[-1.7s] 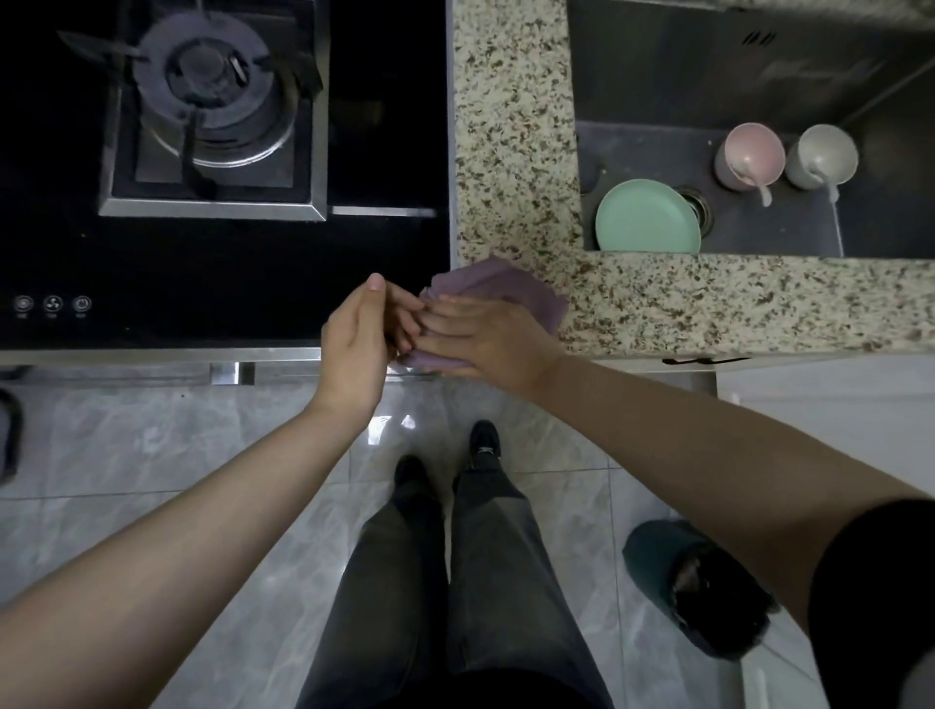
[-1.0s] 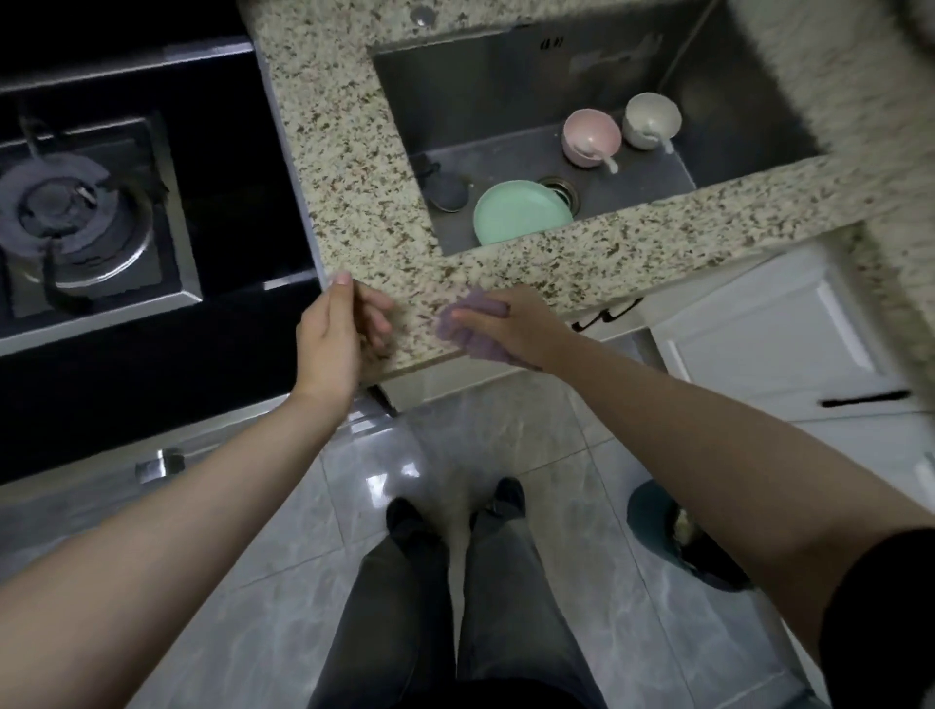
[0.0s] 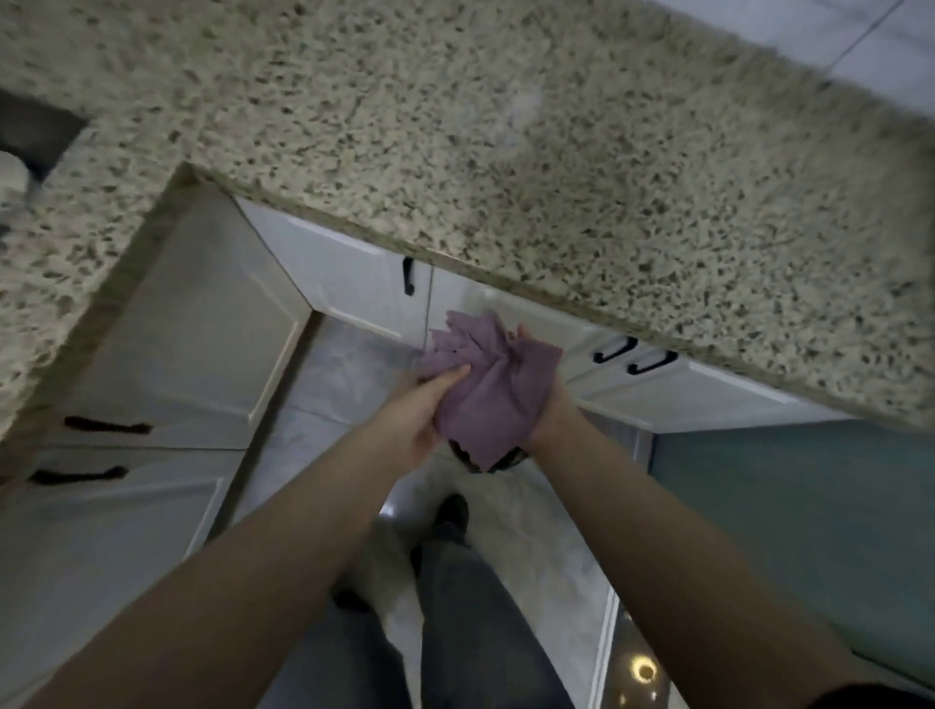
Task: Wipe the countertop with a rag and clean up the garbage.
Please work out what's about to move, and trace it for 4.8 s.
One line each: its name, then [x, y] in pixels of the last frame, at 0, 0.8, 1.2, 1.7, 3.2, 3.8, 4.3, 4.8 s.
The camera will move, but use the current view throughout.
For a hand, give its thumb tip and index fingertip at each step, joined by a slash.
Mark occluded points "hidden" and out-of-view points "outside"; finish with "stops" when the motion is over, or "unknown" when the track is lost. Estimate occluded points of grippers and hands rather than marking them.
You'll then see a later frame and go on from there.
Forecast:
purple rag: [491, 383] [539, 421] [538, 432] [535, 398] [653, 332] [803, 337] [845, 297] [814, 224]
left hand: [470, 369]/[484, 366] [546, 408]/[548, 374] [545, 409]/[546, 398] [536, 381]/[544, 399] [662, 284]/[636, 239] [730, 252]/[724, 216] [792, 240]/[790, 240] [710, 250]/[696, 179]
right hand: [510, 335]/[482, 343] [547, 418]/[530, 406] [551, 419]/[530, 415] [553, 403]/[546, 399] [673, 325]/[647, 307] [854, 354]/[847, 303] [857, 283]/[862, 265] [786, 231]/[810, 198]

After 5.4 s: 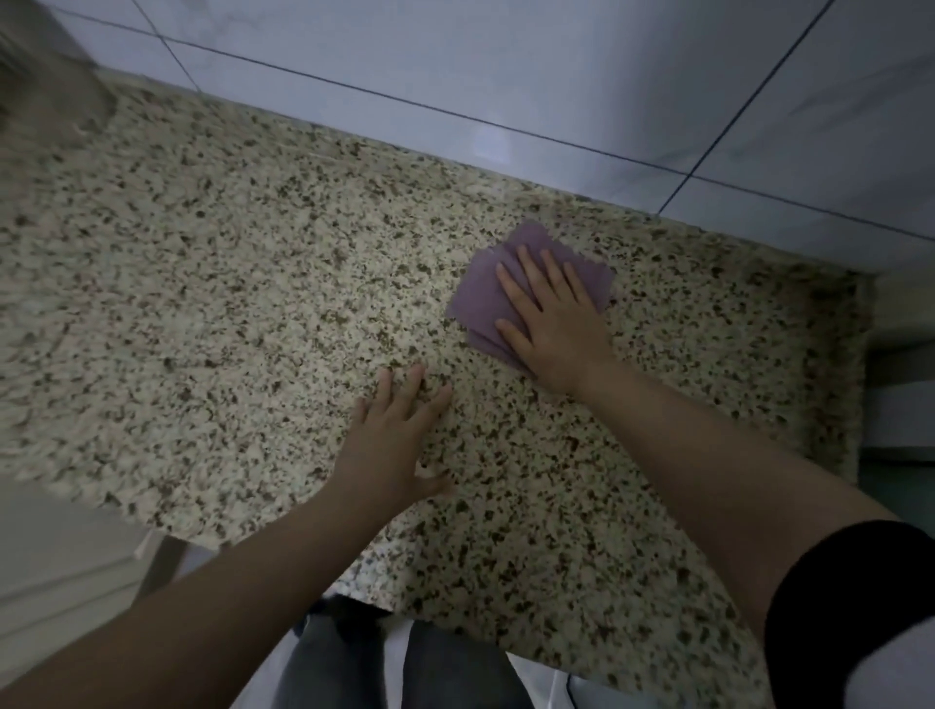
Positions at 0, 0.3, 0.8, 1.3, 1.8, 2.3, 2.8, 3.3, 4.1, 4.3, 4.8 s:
purple rag: [523, 292] [468, 351] [407, 314] [297, 501] [222, 484] [185, 416] [252, 235] [111, 251] [33, 210] [9, 177] outside
left hand: [458, 478]/[451, 380] [338, 458]/[305, 351] [311, 466]/[279, 358] [245, 451]/[242, 381] [39, 506]/[60, 446] outside/[16, 413] [49, 298]/[70, 256] [5, 238]/[39, 216] outside outside outside
right hand: [503, 319]/[510, 268] [438, 397]/[444, 335] [378, 352]/[384, 294] [243, 560]/[263, 485] [172, 500]/[206, 451] [133, 435]/[174, 380] [205, 254]/[245, 209] [73, 300]/[89, 246] [11, 255]/[9, 209] outside outside

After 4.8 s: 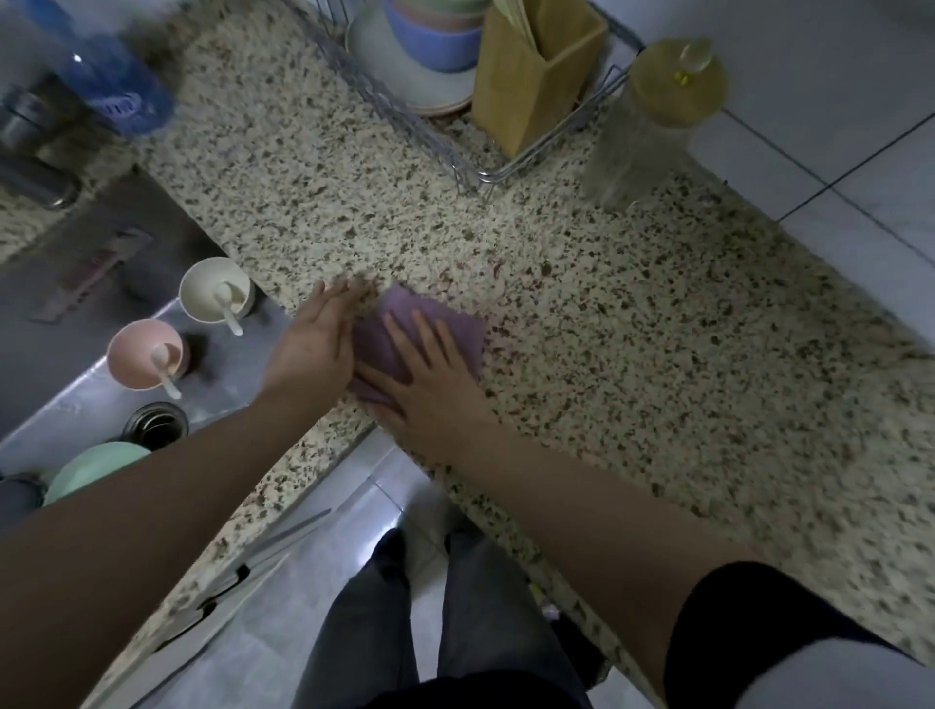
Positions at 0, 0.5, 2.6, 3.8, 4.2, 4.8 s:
purple rag: [416, 339] [473, 427] outside outside outside [334, 479]
left hand: [346, 318]/[357, 279] [383, 385]/[405, 352] outside outside outside/[373, 643] [132, 453]/[128, 428]
right hand: [368, 400]/[358, 352] [438, 464]/[447, 415] outside outside outside [385, 451]/[325, 433]

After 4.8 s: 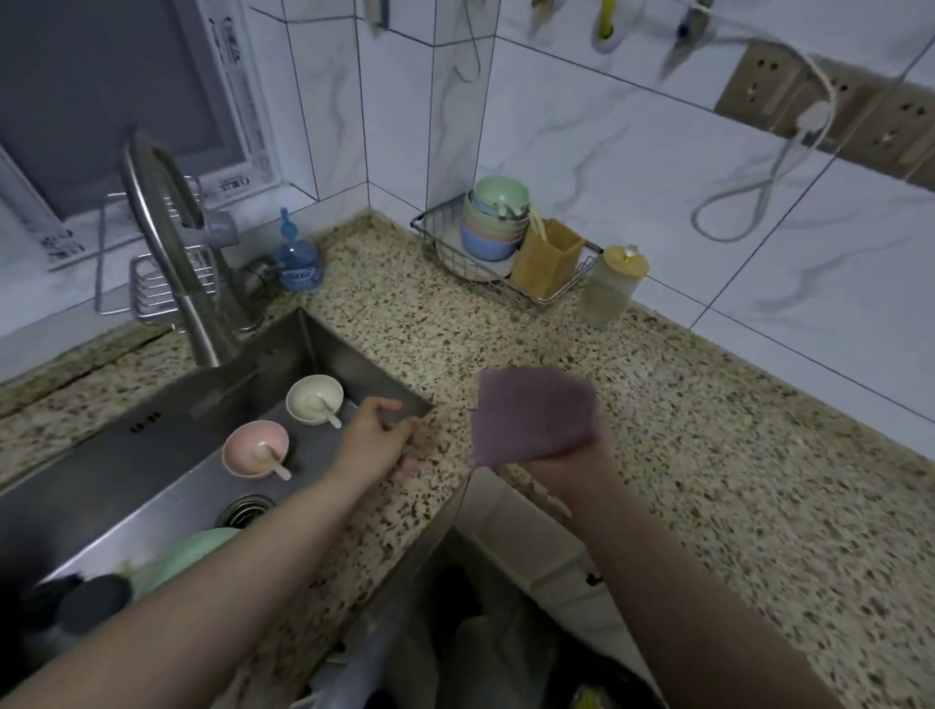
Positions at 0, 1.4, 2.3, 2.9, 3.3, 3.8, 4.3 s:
purple rag: [532, 415] [403, 287] [369, 256] [388, 250] [357, 254] [354, 256] [372, 275]
left hand: [413, 415]/[399, 409] [359, 327]/[359, 320] [358, 353]/[357, 340] [359, 348]/[359, 337] [348, 367]/[348, 358] [352, 369]/[354, 359] [360, 373]/[361, 364]
right hand: [559, 395]/[534, 383] [381, 305]/[375, 283] [343, 261]/[340, 241] [371, 232]/[379, 224] [332, 249]/[336, 237] [327, 267]/[318, 259] [356, 290]/[339, 273]

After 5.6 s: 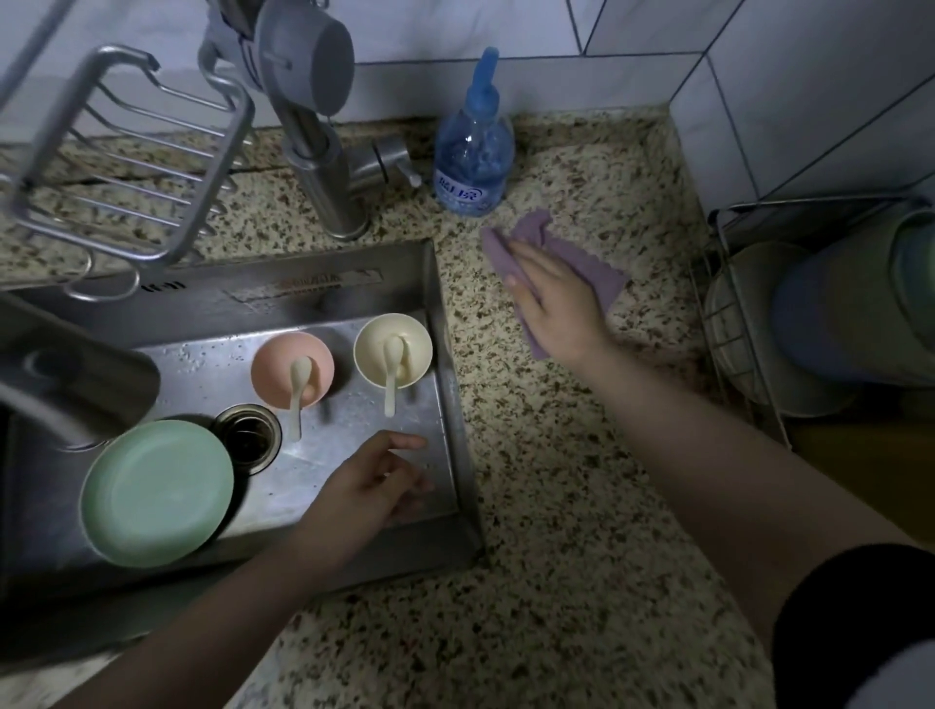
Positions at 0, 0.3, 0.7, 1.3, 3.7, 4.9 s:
purple rag: [552, 273] [528, 346] [525, 422] [498, 585] outside outside
left hand: [409, 466]/[425, 449] [418, 472]/[430, 458] [420, 497]/[428, 482] [364, 559]/[395, 544] outside outside
right hand: [514, 274]/[511, 242] [491, 359]/[482, 328] [484, 449]/[476, 416] [455, 592]/[455, 563] outside outside

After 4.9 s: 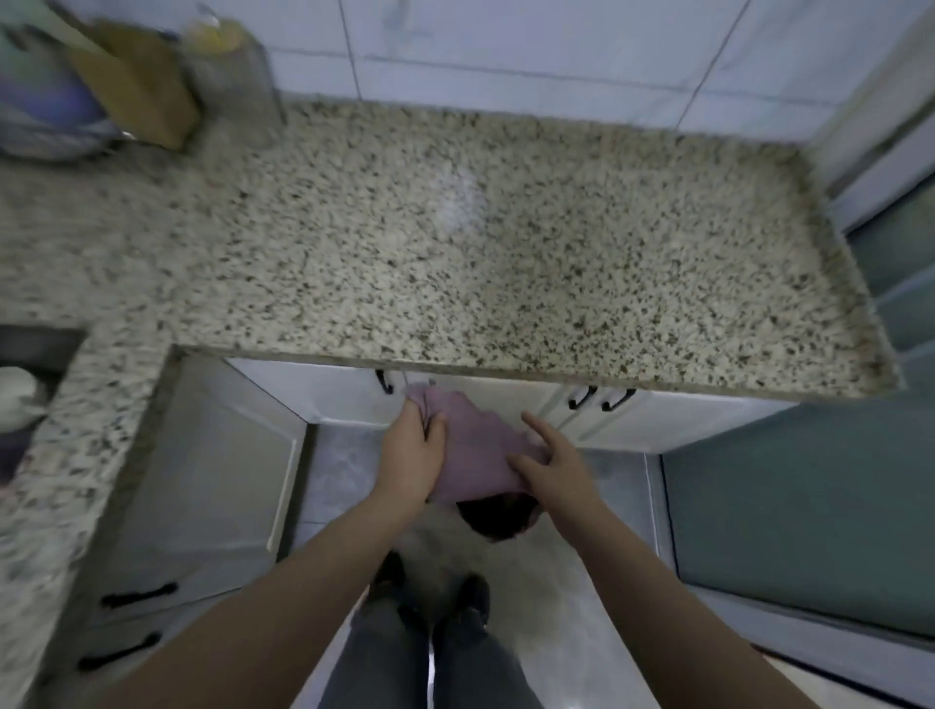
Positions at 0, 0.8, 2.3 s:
purple rag: [473, 446] [226, 409] [79, 413]
left hand: [440, 413]/[432, 422] [176, 469]/[183, 386] [129, 406]/[120, 358]
right hand: [506, 457]/[518, 414] [259, 389]/[255, 370] [167, 395]/[168, 403]

